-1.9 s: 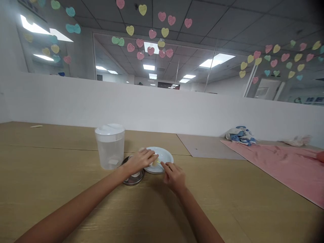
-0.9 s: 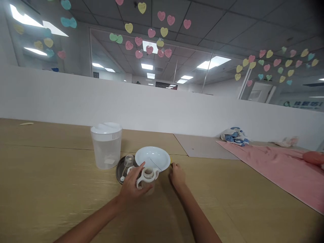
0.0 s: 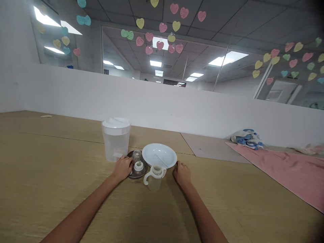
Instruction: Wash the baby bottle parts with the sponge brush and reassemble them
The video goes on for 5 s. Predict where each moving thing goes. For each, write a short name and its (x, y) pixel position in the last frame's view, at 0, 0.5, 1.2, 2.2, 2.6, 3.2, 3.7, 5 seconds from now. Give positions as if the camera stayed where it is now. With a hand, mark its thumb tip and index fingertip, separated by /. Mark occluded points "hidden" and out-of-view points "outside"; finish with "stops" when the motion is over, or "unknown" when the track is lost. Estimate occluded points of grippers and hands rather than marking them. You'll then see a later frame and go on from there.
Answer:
bottle straw with round disc: (132, 168) (132, 168) (132, 168) (135, 154) (136, 144) (151, 149) (154, 155) (153, 157)
thin wire straw brush: (161, 160) (161, 160) (161, 160) (161, 160) (161, 160) (159, 154) (155, 150) (156, 147)
left hand: (133, 162)/(135, 163) (130, 166)/(137, 160) (132, 161)/(136, 159) (131, 156)/(135, 151) (137, 146)/(137, 143) (154, 151)/(155, 150) (154, 159)/(156, 159) (155, 159)/(155, 159)
right hand: (178, 169)/(177, 166) (178, 169)/(177, 166) (177, 169)/(177, 166) (178, 167)/(177, 164) (169, 159)/(166, 165) (161, 156)/(165, 156) (155, 140)/(153, 147) (154, 134)/(154, 141)

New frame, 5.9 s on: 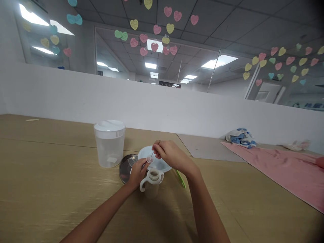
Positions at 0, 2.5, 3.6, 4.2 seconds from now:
thin wire straw brush: (152, 154) hidden (155, 151) (163, 153)
right hand: (157, 145)/(155, 156) (151, 158)/(151, 162) (158, 142)/(155, 147) (169, 143)/(169, 146)

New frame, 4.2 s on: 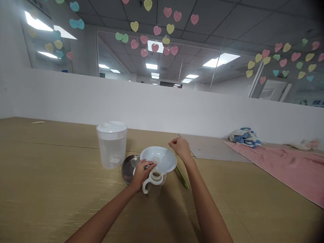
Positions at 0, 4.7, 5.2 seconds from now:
bottle straw with round disc: (155, 162) hidden (147, 157)
left hand: (155, 164)/(156, 166) (153, 162)/(155, 164) (149, 158)/(152, 159)
right hand: (171, 144)/(171, 147) (143, 132)/(138, 128) (149, 161)/(146, 160)

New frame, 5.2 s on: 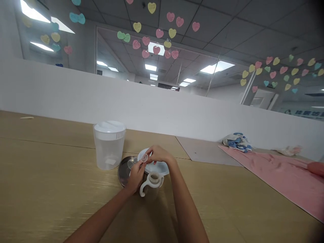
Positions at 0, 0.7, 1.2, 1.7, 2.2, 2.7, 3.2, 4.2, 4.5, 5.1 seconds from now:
bottle straw with round disc: (145, 159) (160, 168) (155, 163) (159, 147) (157, 156) (156, 160) (157, 167) (155, 177) stops
white collar with nipple: hidden (134, 173) (134, 173) (134, 173) (134, 173) (134, 173) (134, 169) (134, 161) (141, 160) (139, 160)
left hand: (147, 160)/(150, 161) (155, 185)/(154, 170) (155, 185)/(155, 170) (155, 186)/(154, 172) (156, 186)/(153, 172) (156, 185)/(153, 173) (149, 177)/(149, 166) (131, 159)/(131, 161) (137, 162)/(137, 161) (131, 157)/(133, 159)
right hand: (147, 162)/(144, 162) (159, 169)/(157, 164) (147, 158)/(149, 161) (156, 146)/(157, 149) (155, 158)/(157, 159) (155, 165)/(153, 159) (155, 173)/(156, 161) (148, 166)/(151, 156) (138, 172)/(134, 158) (136, 170)/(137, 164)

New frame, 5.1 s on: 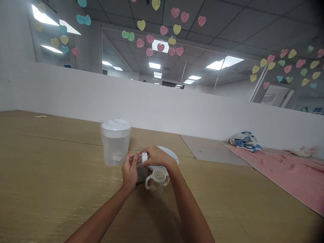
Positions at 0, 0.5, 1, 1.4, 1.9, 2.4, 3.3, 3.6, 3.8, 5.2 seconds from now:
white collar with nipple: (144, 158) (147, 156) (144, 156) (145, 152) (147, 150) (152, 155) (164, 167) (160, 172) stops
left hand: (136, 155)/(138, 157) (144, 160)/(144, 156) (139, 158)/(139, 159) (141, 156)/(140, 157) (142, 154)/(141, 155) (146, 158)/(146, 157) (149, 168)/(154, 168) (159, 183)/(156, 162) (159, 183)/(159, 164) (160, 182)/(158, 169)
right hand: (141, 167)/(142, 162) (146, 164)/(147, 161) (141, 166)/(146, 161) (142, 162)/(144, 157) (143, 158)/(147, 155) (151, 165)/(148, 159) (166, 169)/(165, 163) (161, 174)/(159, 167) (162, 174)/(160, 166) (163, 177)/(164, 164)

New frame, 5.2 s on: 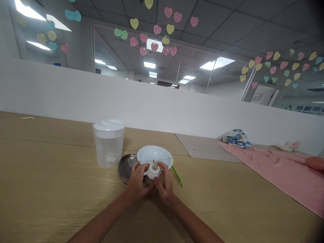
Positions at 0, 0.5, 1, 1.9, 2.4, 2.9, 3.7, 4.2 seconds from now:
clear baby bottle with white handles: (152, 180) (152, 181) (153, 181) (153, 180) (154, 189) (155, 181) stops
white collar with nipple: (154, 170) (157, 171) (156, 170) (157, 170) (155, 181) (155, 171) stops
clear bottle cap: (132, 161) (132, 161) (132, 161) (129, 158) (156, 179) (162, 168) (158, 165) (158, 166)
left hand: (155, 180)/(153, 168) (152, 182)/(153, 171) (153, 180)/(152, 166) (127, 155)/(126, 153) (146, 185)/(147, 176) (155, 179)/(151, 161) (153, 177)/(154, 162) (154, 177)/(155, 164)
right hand: (157, 176)/(158, 163) (153, 172)/(156, 162) (153, 172)/(154, 169) (153, 172)/(155, 164) (154, 189)/(160, 169) (160, 178)/(167, 161) (156, 174)/(161, 159) (155, 174)/(159, 160)

